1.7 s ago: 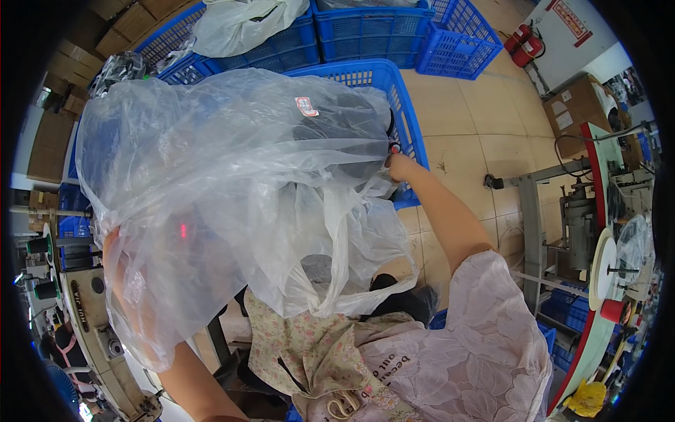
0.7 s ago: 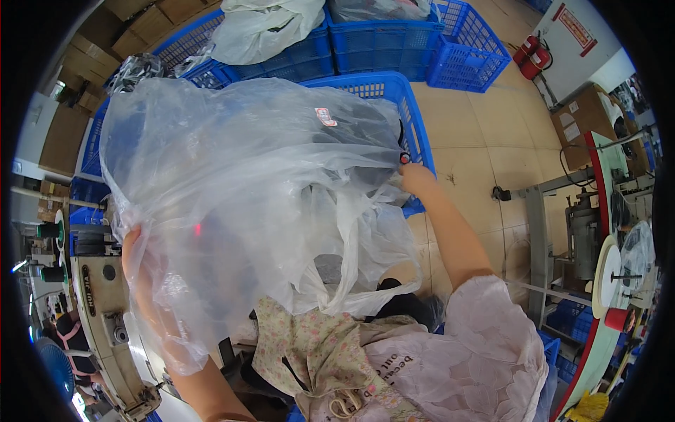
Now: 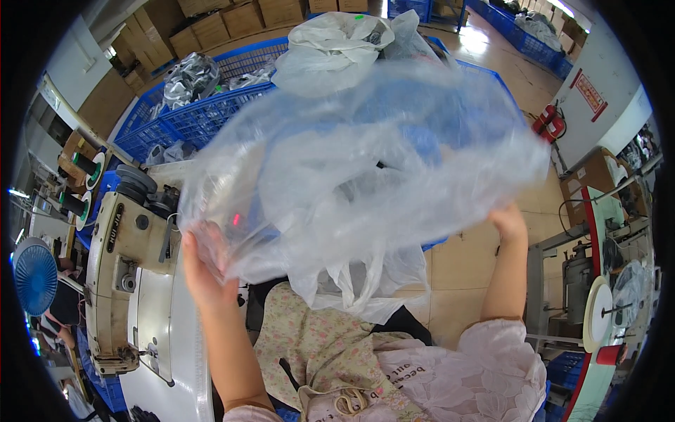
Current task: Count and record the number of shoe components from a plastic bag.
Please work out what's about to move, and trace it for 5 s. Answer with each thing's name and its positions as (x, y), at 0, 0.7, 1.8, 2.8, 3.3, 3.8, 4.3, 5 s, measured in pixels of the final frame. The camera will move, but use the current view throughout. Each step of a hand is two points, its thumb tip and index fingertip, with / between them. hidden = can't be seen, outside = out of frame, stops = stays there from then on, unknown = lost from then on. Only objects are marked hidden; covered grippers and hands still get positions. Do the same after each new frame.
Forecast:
large clear plastic bag: (364, 169) (383, 198) (368, 165) (357, 180) (367, 187) (352, 193) (326, 183) (325, 182)
left hand: (186, 234)/(202, 223) (227, 214)/(278, 135) (327, 155)/(330, 142) (346, 220)/(351, 198) (300, 244)/(303, 240) (286, 258)/(289, 250) (286, 262)/(291, 256) (285, 265)/(291, 256)
right hand: (486, 207)/(479, 192) (411, 154)/(413, 127) (386, 95)/(375, 102) (403, 69)/(388, 78) (415, 147)/(430, 139) (396, 194)/(405, 170) (310, 190)/(343, 156) (312, 190)/(345, 156)

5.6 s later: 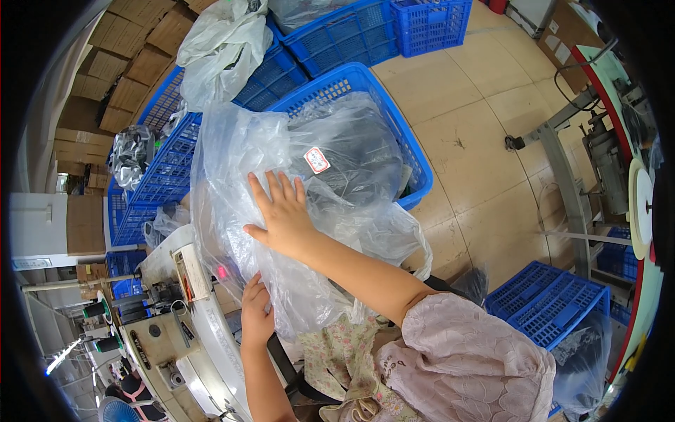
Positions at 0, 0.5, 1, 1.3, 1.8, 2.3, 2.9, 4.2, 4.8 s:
large clear plastic bag: (258, 206) (266, 204) (268, 208) (283, 202) (299, 198) (292, 186) (257, 202) (291, 182) (291, 182)
stack of black shoe components: hidden hidden (254, 254) (254, 254) (286, 206) (304, 189) (303, 191) (214, 234) (187, 401)
white elastic band: hidden hidden hidden hidden hidden hidden hidden (341, 197) (246, 342)
left hand: (276, 301)/(276, 291) (274, 300)/(273, 294) (285, 297)/(279, 289) (313, 283)/(297, 274) (275, 212)/(261, 186) (337, 247)/(316, 261) (335, 242)/(316, 257) (279, 193)/(258, 173) (251, 360)/(202, 308)
right hand: (249, 228)/(255, 175) (349, 184)/(353, 138) (327, 221)/(314, 210) (373, 264)/(371, 250) (350, 189)/(335, 152) (350, 184)/(344, 149) (350, 186)/(343, 149) (366, 164)/(313, 131) (219, 357)/(202, 295)

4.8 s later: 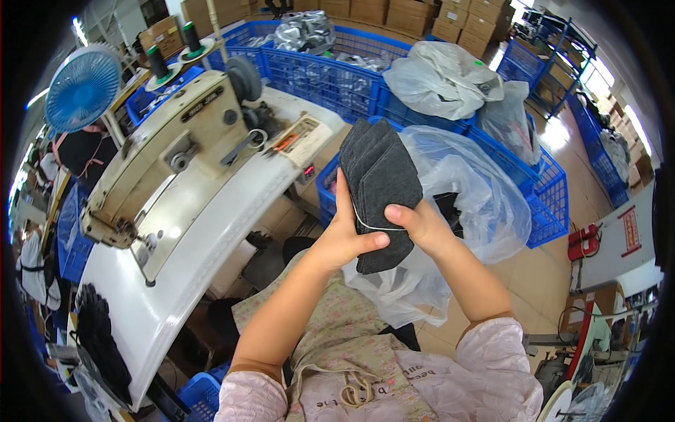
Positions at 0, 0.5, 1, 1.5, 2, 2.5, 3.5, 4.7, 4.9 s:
stack of black shoe components: (380, 193) (223, 295) (230, 334) (258, 323) (253, 325) (229, 324) (240, 312) (219, 337) (219, 360)
white elastic band: (377, 227) (273, 277) (299, 351) (295, 324) (327, 278) (223, 174) hidden hidden hidden
left hand: (388, 240)/(343, 170) (246, 281)/(282, 255) (276, 346)/(303, 318) (283, 353)/(311, 316) (284, 368)/(304, 316) (279, 363)/(302, 317) (269, 354)/(299, 326) (279, 335)/(256, 301) (300, 359)/(258, 327)
right hand: (388, 210)/(380, 169) (298, 280)/(299, 267) (318, 349)/(328, 343) (320, 323)/(312, 327) (328, 284)/(326, 289) (223, 173)/(226, 176) (299, 271)/(306, 262) (289, 282)/(288, 287) (285, 296)/(285, 294)

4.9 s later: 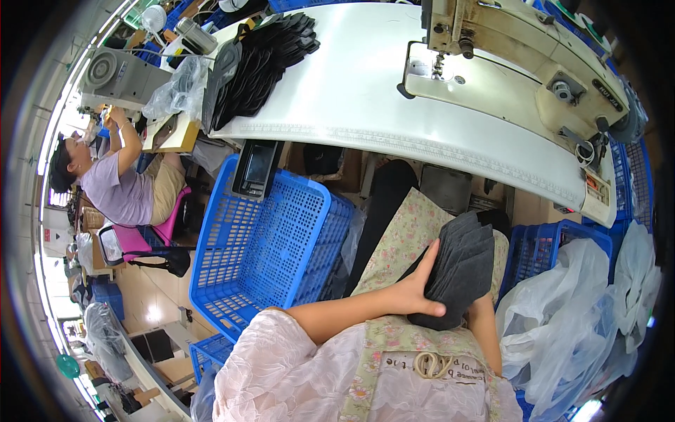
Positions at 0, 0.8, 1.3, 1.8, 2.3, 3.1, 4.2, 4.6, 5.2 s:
stack of black shoe components: (456, 270) (454, 270) (454, 261) (455, 251) (446, 238) (486, 256) (496, 304) stops
small black drawer with phone: (256, 169) (259, 153) (300, 153) hidden hidden hidden hidden hidden hidden
left hand: (444, 314)/(436, 240) (236, 156)/(248, 143) (274, 141)/(271, 142) (433, 233)/(448, 231) (439, 225)/(457, 227) (454, 229)/(462, 230) (479, 278)/(480, 265) (474, 271)/(484, 255) (476, 282)/(479, 270)

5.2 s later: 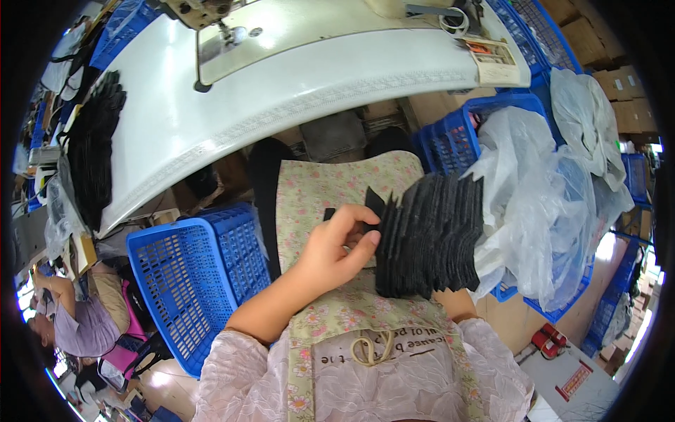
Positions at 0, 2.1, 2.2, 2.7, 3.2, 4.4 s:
left hand: (378, 237)/(373, 223) (375, 247)/(374, 235) (372, 248)/(371, 235) (382, 257)/(380, 238) (371, 255)/(375, 242) (365, 261)/(399, 225)

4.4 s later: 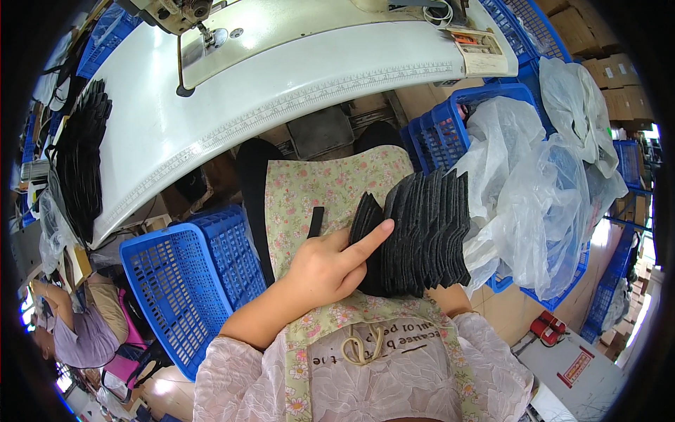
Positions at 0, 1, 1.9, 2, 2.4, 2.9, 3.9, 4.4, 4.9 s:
left hand: (355, 259)/(388, 221) (367, 242)/(362, 219) (370, 244)/(371, 226) (369, 243)/(370, 224) (363, 252)/(390, 219) (377, 253)/(379, 220) (367, 247)/(377, 232) (376, 248)/(376, 235) (376, 247)/(377, 234)

